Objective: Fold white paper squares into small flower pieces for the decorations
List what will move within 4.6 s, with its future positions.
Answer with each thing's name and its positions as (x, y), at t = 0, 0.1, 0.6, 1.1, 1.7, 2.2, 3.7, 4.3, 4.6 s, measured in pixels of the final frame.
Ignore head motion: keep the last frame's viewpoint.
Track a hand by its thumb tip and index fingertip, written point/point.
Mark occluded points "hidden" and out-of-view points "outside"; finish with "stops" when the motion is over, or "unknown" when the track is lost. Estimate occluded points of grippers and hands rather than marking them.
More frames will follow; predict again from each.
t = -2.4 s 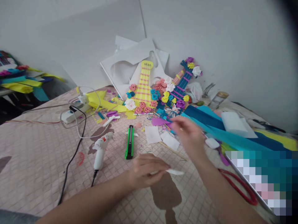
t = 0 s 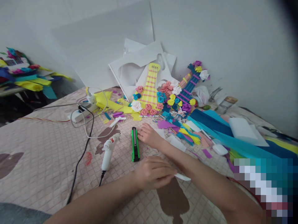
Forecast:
folded white paper piece: (182, 177) (182, 177) (165, 145) (167, 152) (174, 158) (169, 150) (172, 157) stops
folded white paper piece: hidden hidden hidden (173, 147) (178, 150) (175, 155) hidden hidden hidden
left hand: (173, 177)/(181, 174) (172, 176)/(180, 175) (161, 148)/(162, 148) (165, 152)/(165, 154) (167, 158)/(172, 157) (165, 153)/(166, 155) (169, 159)/(170, 160) stops
right hand: (140, 136)/(140, 137) (140, 135)/(140, 137) (165, 134)/(161, 132) (172, 152)/(170, 153) (171, 154)/(169, 152) (172, 157)/(170, 156) (172, 157)/(170, 159) (172, 158)/(169, 157) (171, 158)/(169, 157)

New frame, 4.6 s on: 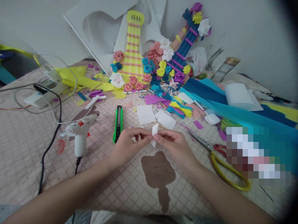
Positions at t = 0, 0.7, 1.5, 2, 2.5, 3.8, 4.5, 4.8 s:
left hand: (152, 137)/(154, 138) (155, 139)/(156, 140) (149, 135)/(155, 135) (152, 137)/(154, 134) (151, 139)/(151, 137) (149, 136)/(147, 135) (151, 139)/(149, 138) (149, 139)/(149, 138)
right hand: (154, 136)/(152, 134) (156, 135)/(155, 135) (157, 137)/(155, 128) (158, 137)/(157, 130) (158, 138)/(159, 136) stops

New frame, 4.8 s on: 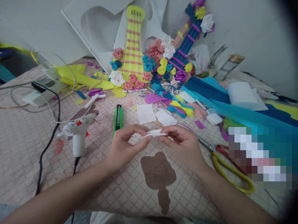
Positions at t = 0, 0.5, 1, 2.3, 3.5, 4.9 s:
folded white paper piece: (155, 133) (156, 135) (155, 137) (151, 135) (156, 139) (158, 138)
left hand: (149, 139)/(149, 139) (155, 146)/(155, 137) (153, 142)/(155, 140) (153, 139)/(154, 134) (153, 143)/(158, 140) (153, 142)/(157, 141)

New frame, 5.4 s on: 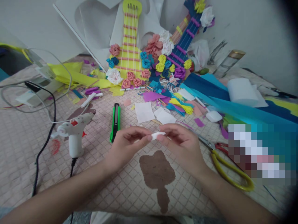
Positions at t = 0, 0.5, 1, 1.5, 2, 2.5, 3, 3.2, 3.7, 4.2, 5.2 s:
folded white paper piece: (157, 135) (156, 137) (156, 142) (156, 136) (150, 135) (153, 130) (152, 130) (150, 133) (153, 136) (159, 140) (160, 147)
left hand: (152, 138)/(152, 137) (151, 144)/(156, 138) (150, 145)/(157, 141) (153, 139)/(155, 139) (151, 137)/(152, 135) (149, 136)/(148, 130) (149, 135)/(147, 130) (151, 136)/(151, 130) (152, 138)/(154, 136) (147, 141)/(154, 143) (147, 152)/(157, 154)
right hand: (159, 137)/(161, 129) (159, 139)/(159, 136) (159, 144)/(157, 143) (156, 138)/(155, 135) (158, 134)/(157, 132) (163, 130)/(162, 128) (163, 130)/(161, 128) (161, 134)/(159, 132) (160, 136)/(157, 134) (160, 145)/(157, 136) (160, 155)/(159, 142)

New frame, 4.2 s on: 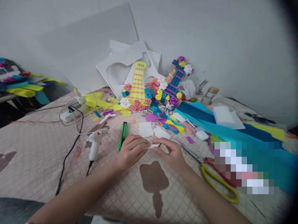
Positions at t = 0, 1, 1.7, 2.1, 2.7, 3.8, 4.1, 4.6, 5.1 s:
left hand: (146, 148)/(150, 147) (146, 153)/(151, 153) (146, 154)/(151, 154) (145, 154)/(151, 154) (150, 145)/(150, 143) (150, 148)/(152, 149) stops

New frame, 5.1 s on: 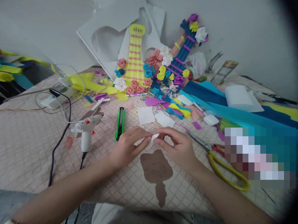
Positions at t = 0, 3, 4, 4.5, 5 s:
folded white paper piece: (153, 140) (151, 136) (135, 115) hidden hidden
left hand: (150, 139)/(154, 139) (151, 137)/(150, 140) (121, 126)/(118, 117) (118, 129)/(116, 120) (120, 129)/(119, 120)

